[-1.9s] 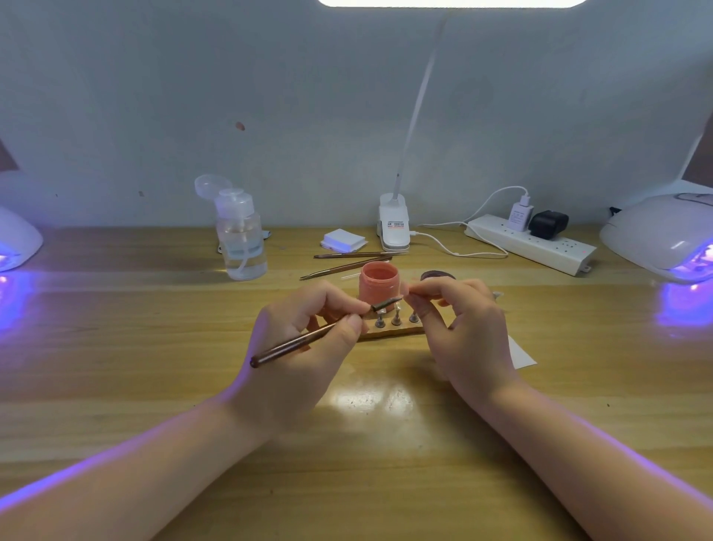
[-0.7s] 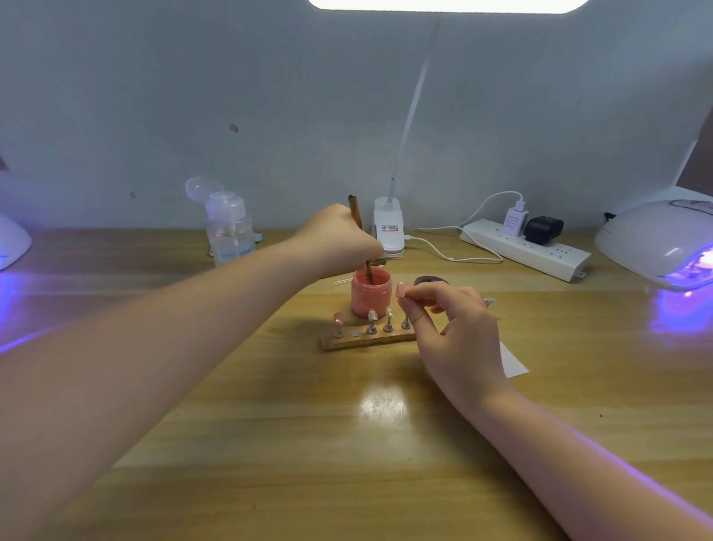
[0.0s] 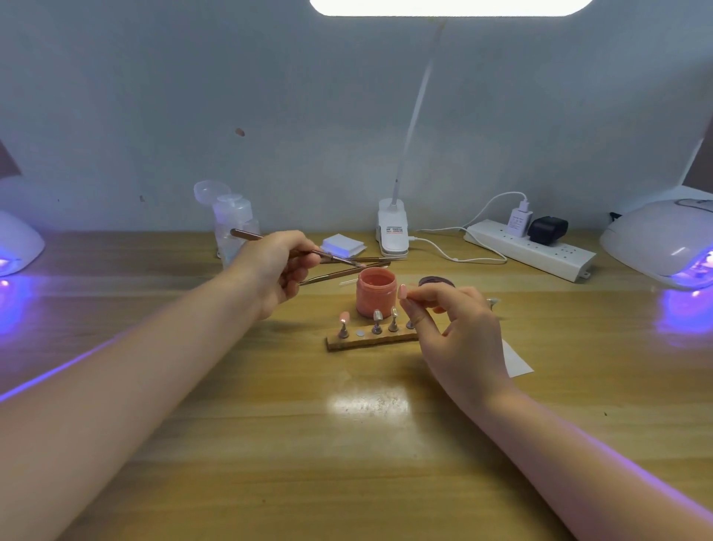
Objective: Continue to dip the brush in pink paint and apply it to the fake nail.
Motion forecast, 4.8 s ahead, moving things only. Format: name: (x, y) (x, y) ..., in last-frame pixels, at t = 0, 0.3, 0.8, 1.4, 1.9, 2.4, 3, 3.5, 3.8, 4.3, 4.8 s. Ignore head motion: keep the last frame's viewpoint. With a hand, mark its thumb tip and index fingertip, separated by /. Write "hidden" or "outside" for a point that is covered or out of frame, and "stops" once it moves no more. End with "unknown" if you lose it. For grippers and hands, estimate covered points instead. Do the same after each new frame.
brown-handled nail brush: (299, 249) (284, 263) (333, 328) (325, 334) (331, 341) (333, 329) (330, 328) (319, 338) (322, 338) (330, 328) (328, 319)
left hand: (314, 253)/(321, 254) (300, 257)/(307, 261) (362, 315)/(376, 303) (361, 314)/(371, 307) (362, 321)/(373, 317) (363, 315)/(372, 305) (363, 312)/(373, 303) (352, 322)/(361, 320) (354, 321)/(364, 317) (356, 321)/(370, 305) (358, 312)/(368, 297)

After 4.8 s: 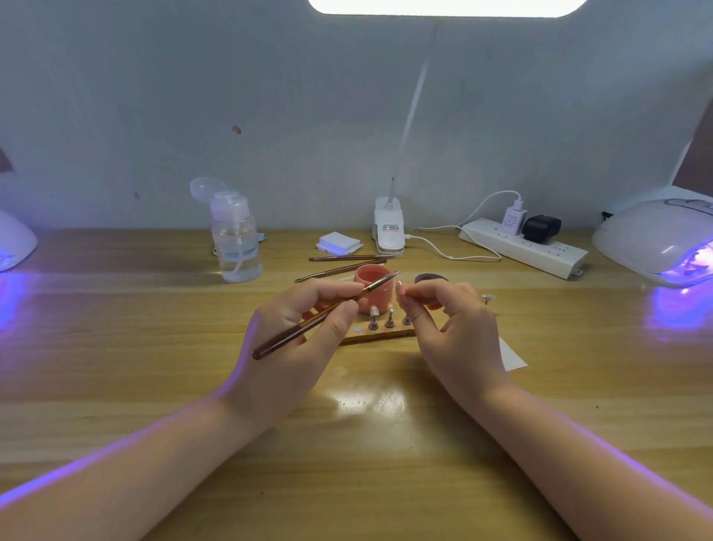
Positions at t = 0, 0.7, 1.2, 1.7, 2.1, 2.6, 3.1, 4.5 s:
brown-handled nail brush: (325, 313) (319, 333) (294, 303) (298, 308) (299, 307) (300, 305) (345, 224) (294, 252)
fake nail on metal stand: (400, 292) (399, 293) (368, 313) (366, 326) stops
fake nail on metal stand: (373, 319) (373, 319) (373, 319) (373, 319) (378, 317) (378, 323) (390, 324) (382, 319)
left hand: (355, 307)/(366, 292) (353, 316)/(364, 319) (314, 292)/(329, 287) (318, 296)/(335, 291) (321, 298)/(337, 294) (318, 294)/(334, 291) (356, 226)/(358, 245) (309, 256)/(320, 257)
right hand: (401, 300)/(399, 293) (400, 301)/(398, 296) (366, 321)/(368, 324) (360, 326)/(370, 333) (375, 317)/(381, 321) (380, 321)/(381, 325) (385, 329)/(389, 329) (380, 325)/(380, 327)

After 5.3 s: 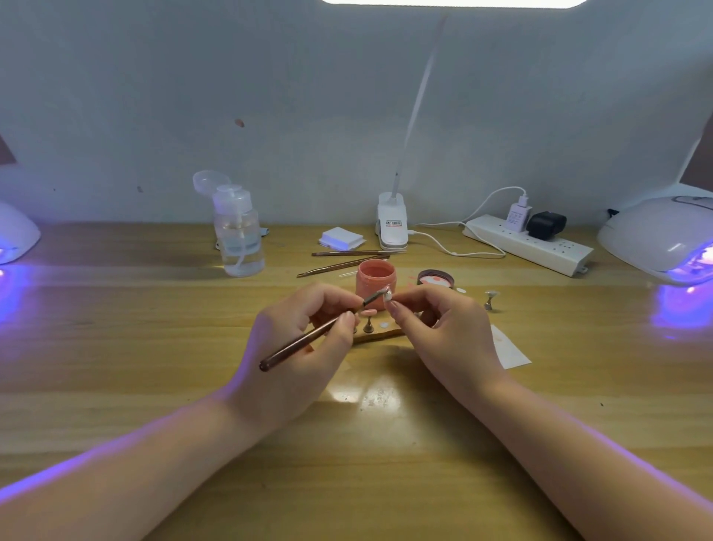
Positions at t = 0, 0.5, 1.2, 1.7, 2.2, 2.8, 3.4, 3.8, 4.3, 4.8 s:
brown-handled nail brush: (325, 328) (315, 331) (317, 320) (308, 328) (315, 318) (353, 223) (309, 235) (287, 258) (319, 327) (316, 330)
left hand: (351, 314)/(364, 303) (348, 312)/(359, 312) (352, 304)/(360, 301) (342, 315)/(354, 317) (349, 304)/(356, 302) (365, 226)/(363, 240) (319, 240)/(326, 245) (314, 247)/(329, 251) (348, 307)/(363, 303) (350, 312)/(362, 316)

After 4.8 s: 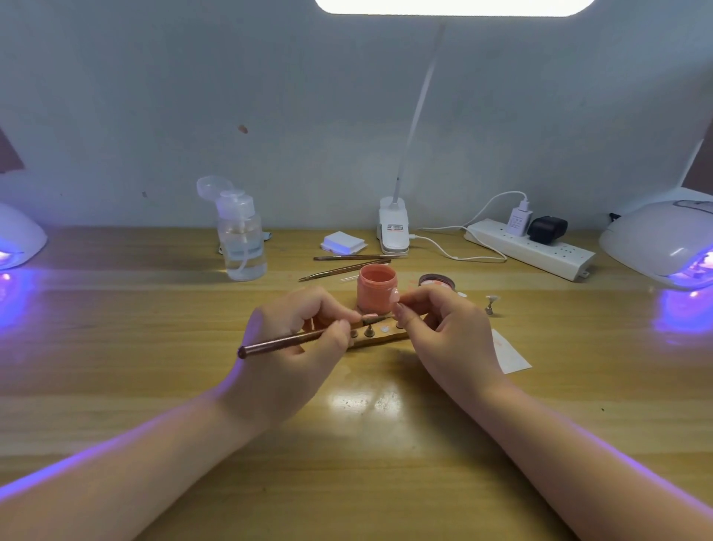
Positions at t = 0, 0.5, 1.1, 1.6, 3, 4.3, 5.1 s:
brown-handled nail brush: (316, 335) (358, 232) (357, 248) (293, 254) (324, 327) (324, 312) (334, 335)
left hand: (350, 317)/(362, 321) (366, 238)/(356, 249) (369, 258)/(358, 265) (301, 255)/(314, 259) (359, 310)/(370, 305) (355, 299)/(362, 300) (358, 321)/(373, 308)

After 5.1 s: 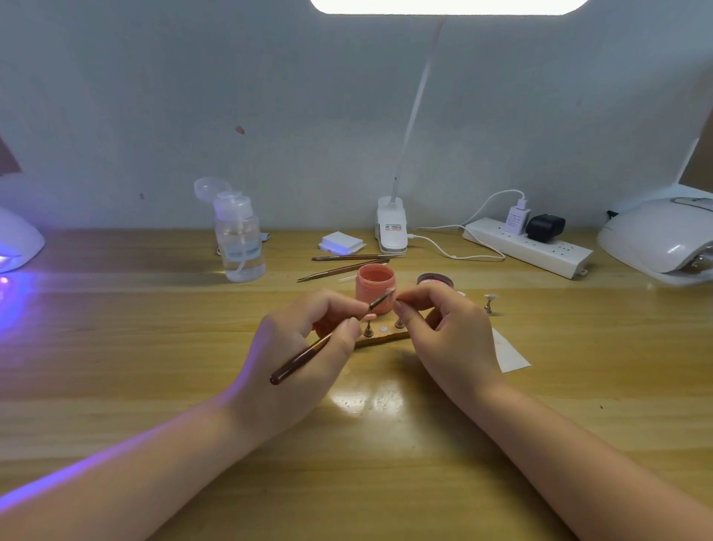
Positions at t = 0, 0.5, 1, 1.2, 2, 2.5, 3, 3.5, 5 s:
brown-handled nail brush: (333, 336) (323, 335) (326, 332) (324, 324) (324, 333) (325, 337) (297, 312) (300, 317) (358, 242)
fake nail on metal stand: (394, 298) (394, 297) (396, 297) (397, 298) (396, 297) (400, 295) (413, 287) (385, 309) (385, 315)
fake nail on metal stand: (399, 322) (399, 322) (399, 322) (399, 322) (399, 322) (399, 322) (399, 322) hidden (386, 330)
left hand: (357, 321)/(371, 309) (349, 319)/(363, 313) (349, 315)/(366, 310) (347, 310)/(365, 305) (354, 316)/(366, 312) (351, 318)/(366, 314) (313, 293)/(330, 289) (316, 299)/(333, 294) (365, 240)/(368, 251)
right hand: (395, 305)/(393, 301) (394, 304)/(392, 303) (392, 305)/(390, 304) (393, 304)/(391, 303) (395, 304)/(394, 305) (397, 301)/(395, 301) (406, 292)/(407, 290) (384, 314)/(387, 321) (386, 331)/(395, 340)

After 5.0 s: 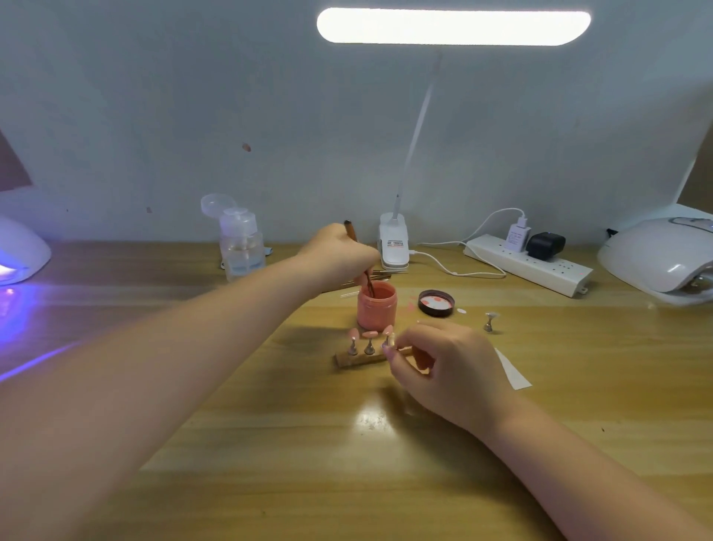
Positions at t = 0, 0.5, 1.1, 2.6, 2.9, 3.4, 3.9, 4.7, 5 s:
brown-handled nail brush: (361, 259) (306, 268) (340, 359) (342, 349) (340, 351) (332, 353) (318, 266) (327, 261) (300, 272)
fake nail on metal stand: (388, 349) (371, 353) (400, 313) (400, 315) (402, 314) (402, 314) (414, 307) stops
left hand: (368, 258)/(370, 268) (315, 268)/(329, 273) (359, 345)/(380, 321) (368, 337)/(384, 318) (365, 336)/(381, 320) (356, 332)/(376, 324) (351, 263)/(359, 272) (334, 264)/(342, 270) (312, 266)/(322, 272)
right hand: (388, 349)/(396, 358) (366, 360)/(366, 359) (399, 321)/(395, 313) (398, 325)/(394, 315) (398, 325)/(394, 315) (399, 323)/(395, 316) (411, 316)/(408, 307) stops

